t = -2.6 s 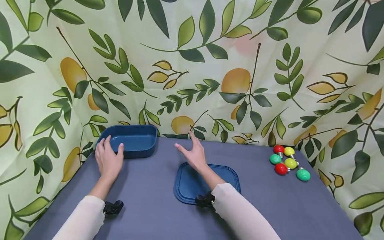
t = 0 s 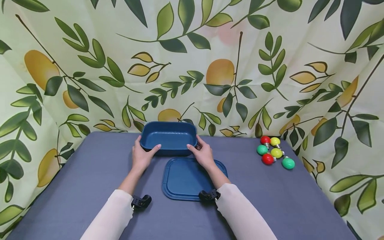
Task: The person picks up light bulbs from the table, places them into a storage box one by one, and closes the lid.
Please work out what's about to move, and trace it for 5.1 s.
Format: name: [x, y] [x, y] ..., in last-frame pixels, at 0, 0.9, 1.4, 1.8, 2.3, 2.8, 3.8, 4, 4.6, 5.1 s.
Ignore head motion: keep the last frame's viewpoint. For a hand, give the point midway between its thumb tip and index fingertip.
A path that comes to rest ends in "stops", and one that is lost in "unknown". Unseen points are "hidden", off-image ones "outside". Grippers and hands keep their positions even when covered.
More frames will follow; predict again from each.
blue storage box: [169, 139] [197, 139] [198, 139] [198, 139] [199, 139] [200, 139] [200, 138] [200, 138] hidden hidden
red light bulb: [268, 159] [268, 159] [268, 159] [268, 159] [268, 159] [268, 159] [268, 159] [268, 159] [266, 159] [260, 156]
left hand: [149, 141] [179, 140] [179, 149] [181, 147] [183, 146] [181, 138] unknown
right hand: [194, 140] [223, 143] [221, 150] [222, 150] [224, 151] [225, 150] [266, 148] [268, 150] [268, 155] [260, 153]

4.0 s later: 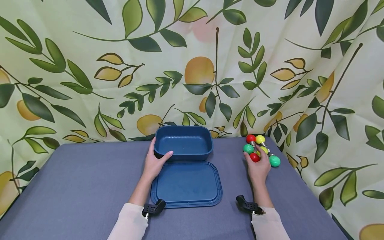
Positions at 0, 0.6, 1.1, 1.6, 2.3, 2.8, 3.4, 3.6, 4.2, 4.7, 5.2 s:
red light bulb: [254, 157] [253, 159] [246, 157] [232, 148] [208, 140] [199, 138] [195, 139] [194, 140] stops
right hand: [254, 150] [254, 155] [246, 153] [233, 146] [208, 139] [197, 138] [193, 140] [192, 141] [193, 142] [194, 143] [204, 138]

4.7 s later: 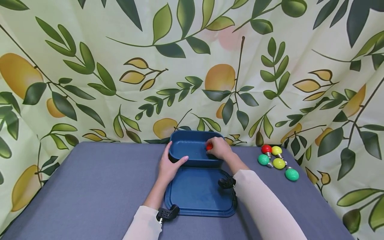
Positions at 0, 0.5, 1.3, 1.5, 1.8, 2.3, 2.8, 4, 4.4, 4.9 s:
green light bulb: [263, 159] [263, 159] [263, 159] [263, 159] [263, 159] [264, 160] [259, 161] [249, 159] [246, 155] [231, 145]
right hand: [208, 149] [220, 145] [248, 145] [253, 149] [258, 154] [261, 156] [259, 157] [251, 158] [247, 156] [232, 145]

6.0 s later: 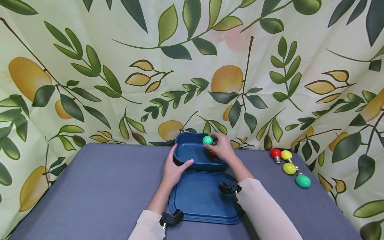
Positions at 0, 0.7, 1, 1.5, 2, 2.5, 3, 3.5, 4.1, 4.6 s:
right hand: [208, 141] [212, 143] [211, 143] [211, 145] [210, 146] [214, 146] [235, 145] [266, 156] [286, 164] [300, 169]

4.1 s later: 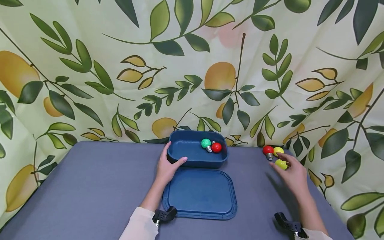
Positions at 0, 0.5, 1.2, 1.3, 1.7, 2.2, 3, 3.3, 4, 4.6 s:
green light bulb: [293, 176] [293, 176] [294, 175] [294, 175] [294, 172] [287, 164] [251, 144] [236, 141] [212, 142] [201, 143]
right hand: [278, 160] [291, 165] [294, 174] [293, 174] [294, 171] [287, 162] [249, 143] [233, 140] [208, 142] [197, 143]

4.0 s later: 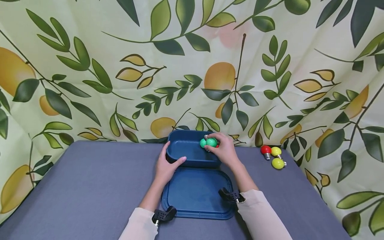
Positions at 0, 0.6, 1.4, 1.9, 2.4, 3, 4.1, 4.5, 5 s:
green light bulb: [211, 142] [201, 143] [196, 144] [195, 146] stops
right hand: [208, 142] [197, 143] [193, 146] [193, 147] [193, 149] [203, 148] [247, 153] [255, 157] [267, 158]

